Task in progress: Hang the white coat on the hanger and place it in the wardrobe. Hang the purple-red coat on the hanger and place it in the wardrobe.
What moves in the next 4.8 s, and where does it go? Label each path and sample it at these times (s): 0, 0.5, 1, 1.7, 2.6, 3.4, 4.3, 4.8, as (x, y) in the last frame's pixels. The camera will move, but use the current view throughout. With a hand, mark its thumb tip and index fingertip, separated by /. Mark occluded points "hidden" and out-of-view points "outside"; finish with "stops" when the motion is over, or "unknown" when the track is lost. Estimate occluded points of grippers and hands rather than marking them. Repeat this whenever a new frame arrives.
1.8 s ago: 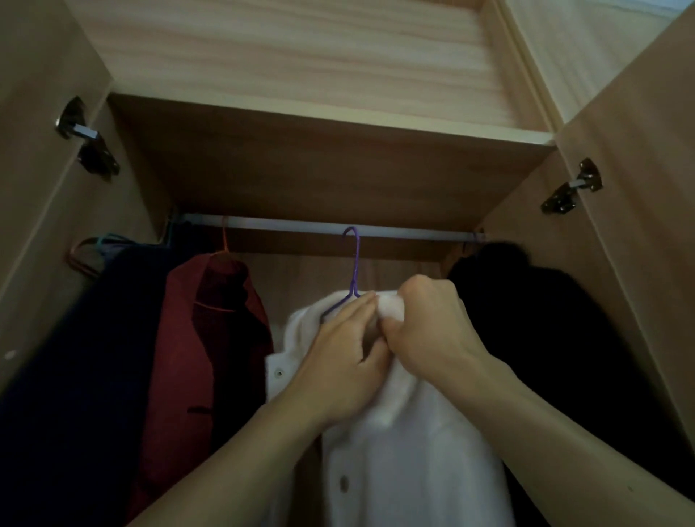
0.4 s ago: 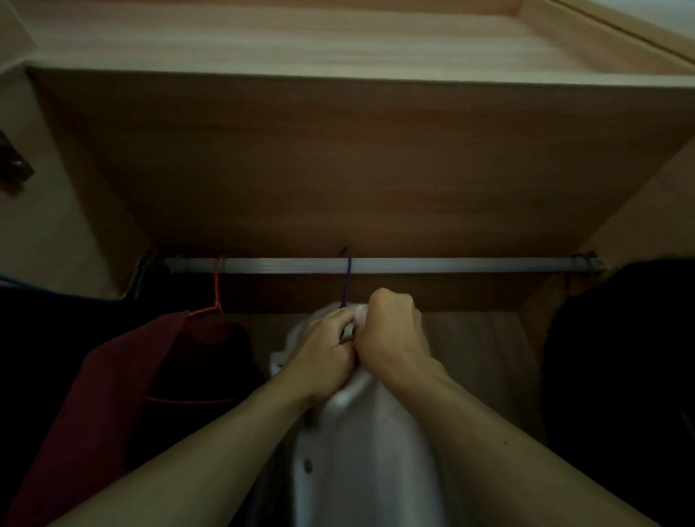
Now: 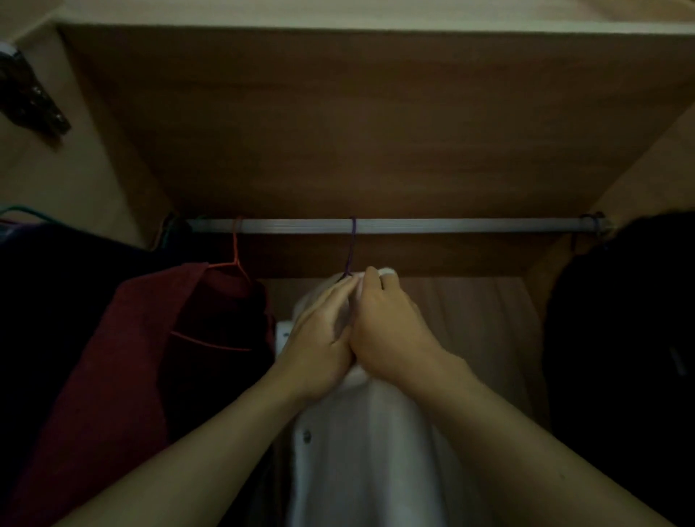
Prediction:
white coat: (364, 440) (397, 481) (395, 473) outside hidden hidden hidden hidden
purple hanger: (347, 269) (354, 256) (354, 256) (354, 256) (354, 256) (354, 256) hidden hidden
left hand: (363, 315)/(362, 269) (389, 330)/(381, 290) (346, 335)/(353, 321) (358, 363)/(336, 315) unknown
right hand: (351, 313)/(361, 274) (394, 318)/(396, 276) (373, 326)/(387, 259) (357, 354)/(386, 267) unknown

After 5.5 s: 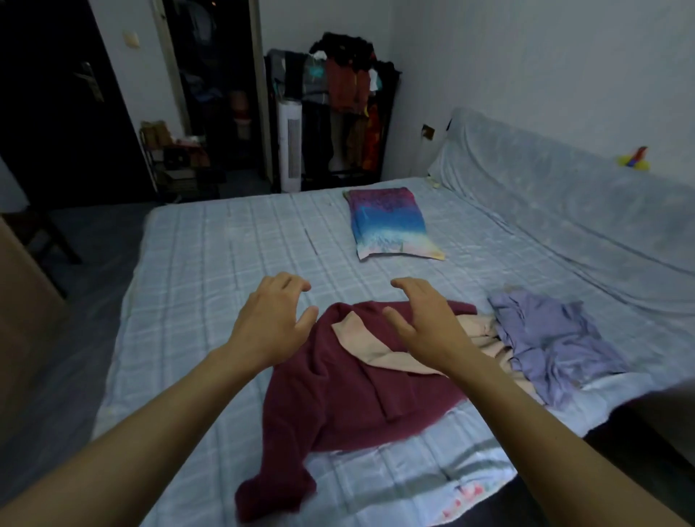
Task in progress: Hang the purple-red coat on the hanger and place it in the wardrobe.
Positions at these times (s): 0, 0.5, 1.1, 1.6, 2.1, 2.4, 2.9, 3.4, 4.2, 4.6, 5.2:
purple-red coat: (353, 391) (353, 391) (353, 391) (353, 391) (342, 380) (345, 385) (346, 386) (348, 390) (336, 324) (335, 234) (354, 106)
teal hanger: (301, 324) (301, 324) (301, 324) (301, 324) (301, 324) (301, 327) (300, 330) (302, 332) (311, 262) (315, 172) outside
left hand: (316, 305)/(309, 284) (323, 303)/(313, 292) (311, 325)/(305, 320) (308, 325)/(304, 322) (311, 351)/(303, 337) (307, 353)/(306, 341) (309, 356)/(303, 341) (309, 369)/(308, 361) (308, 288)/(306, 281) (304, 204)/(303, 190) (292, 64)/(287, 38)
right hand: (385, 308)/(393, 281) (378, 285)/(377, 269) (344, 287)/(344, 283) (322, 303)/(323, 303) (325, 331)/(323, 326) (334, 334)/(341, 335) (336, 333)/(330, 334) (336, 333)/(329, 333) (331, 273)/(335, 273) (342, 188)/(340, 183) (354, 40)/(355, 40)

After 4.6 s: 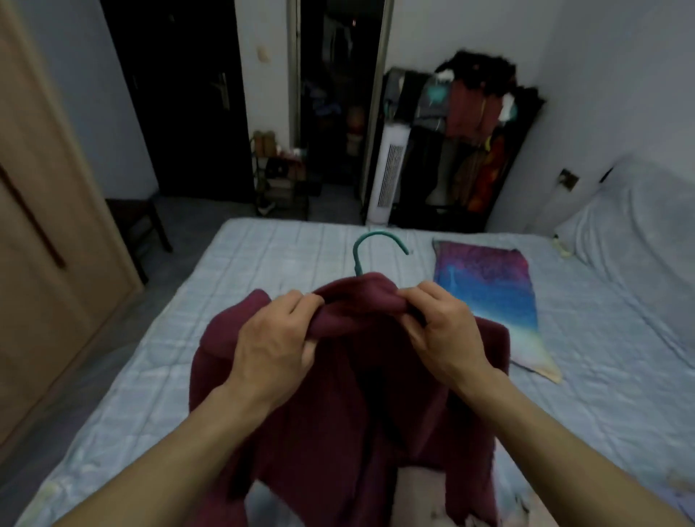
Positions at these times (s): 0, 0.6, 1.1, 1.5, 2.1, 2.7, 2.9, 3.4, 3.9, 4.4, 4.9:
purple-red coat: (353, 407) (324, 307) (336, 456) outside outside hidden hidden outside hidden hidden hidden
teal hanger: (358, 264) outside hidden hidden hidden hidden hidden hidden hidden hidden hidden
left hand: (315, 330)/(321, 303) (161, 70)/outside unknown
right hand: (395, 308)/(395, 298) outside unknown

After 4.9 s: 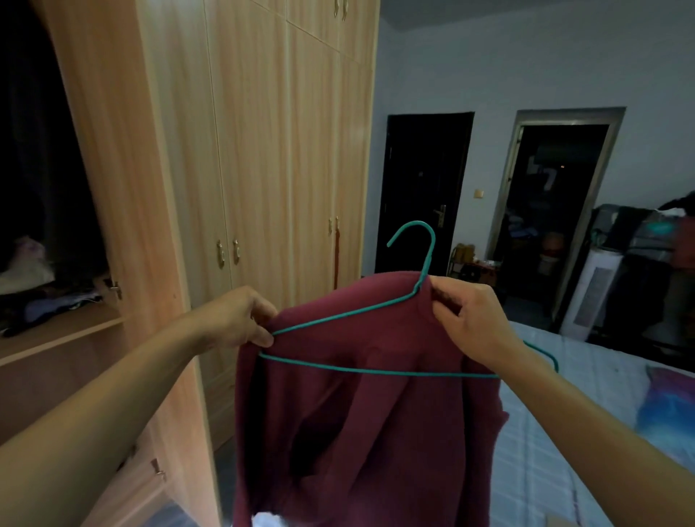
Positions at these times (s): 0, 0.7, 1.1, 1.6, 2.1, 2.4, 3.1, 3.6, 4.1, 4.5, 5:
purple-red coat: (364, 407) (360, 411) (387, 411) (399, 393) (379, 405) (369, 409) (355, 420) (341, 428) (334, 427) (327, 423) (330, 415)
teal hanger: (410, 321) (419, 354) (438, 319) (439, 284) (415, 286) (387, 295) (389, 329) (373, 332) (357, 333) (350, 329) (335, 326)
left hand: (269, 344)/(288, 338) (288, 269)/(298, 274) (351, 326)/(353, 331) (356, 277)/(362, 260) (395, 293)/(388, 297) (370, 289)/(370, 286) (362, 307)/(362, 308) (344, 308)/(341, 309) (326, 313)/(319, 318) (323, 311)/(318, 314) (302, 310)/(305, 305)
right hand: (433, 300)/(412, 277) (435, 333)/(426, 331) (449, 305)/(439, 304) (448, 284)/(431, 269) (422, 287)/(407, 263) (431, 285)/(416, 291) (436, 293)/(440, 313) (423, 340)/(419, 345) (410, 338)/(417, 336) (455, 333)/(452, 329) (459, 302)/(468, 314)

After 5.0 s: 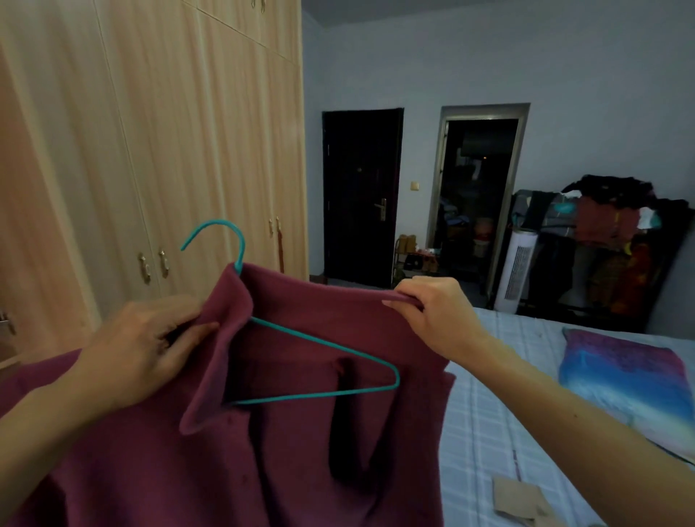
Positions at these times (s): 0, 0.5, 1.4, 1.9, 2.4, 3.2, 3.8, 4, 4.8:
purple-red coat: (255, 435) (258, 414) (257, 414) (217, 423) (185, 421) (24, 430) outside outside outside
teal hanger: (255, 337) (287, 314) (243, 261) (217, 275) (202, 243) (44, 262) outside outside outside
left hand: (213, 325)/(220, 318) (245, 311)/(237, 316) (227, 293)/(227, 303) (184, 284)/(183, 286) (140, 294)/(144, 263) outside outside outside outside
right hand: (385, 296)/(394, 306) (347, 260)/(360, 285) (276, 310)/(268, 317) (287, 293)/(290, 295) (247, 265)/(248, 266) (114, 275)/(85, 297) outside outside outside

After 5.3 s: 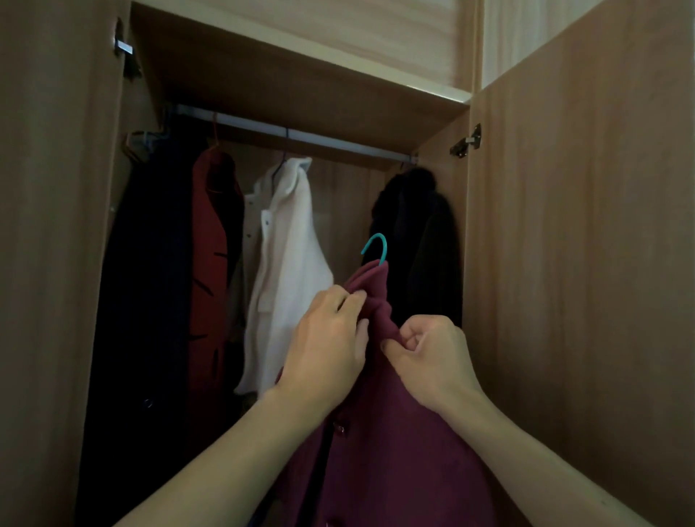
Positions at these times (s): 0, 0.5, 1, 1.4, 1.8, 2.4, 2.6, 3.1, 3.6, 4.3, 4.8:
purple-red coat: (386, 435) (383, 363) (431, 309) (462, 316) (445, 299) (372, 275) (355, 262) (346, 256) (340, 235) (320, 221) (323, 218)
teal hanger: (382, 256) (382, 237) (433, 210) (449, 205) (437, 188) (381, 175) (366, 162) (353, 165) (358, 149) (333, 138) (320, 149)
left hand: (365, 321)/(362, 297) (390, 273)/(367, 257) (446, 246)/(428, 223) (463, 240)/(445, 218) (445, 234)/(424, 205) (384, 216)/(366, 188) (363, 200)/(350, 173) (351, 192)/(342, 173) (356, 166)/(354, 160) (335, 161)/(328, 148) unknown
right hand: (385, 340)/(398, 356) (386, 289)/(393, 305) (435, 259)/(435, 269) (454, 256)/(464, 268) (440, 243)/(451, 257) (377, 228)/(378, 227) (359, 212)/(360, 213) (345, 222)/(345, 205) (345, 196)/(345, 185) (328, 172)/(325, 169) (323, 185)/(322, 174)

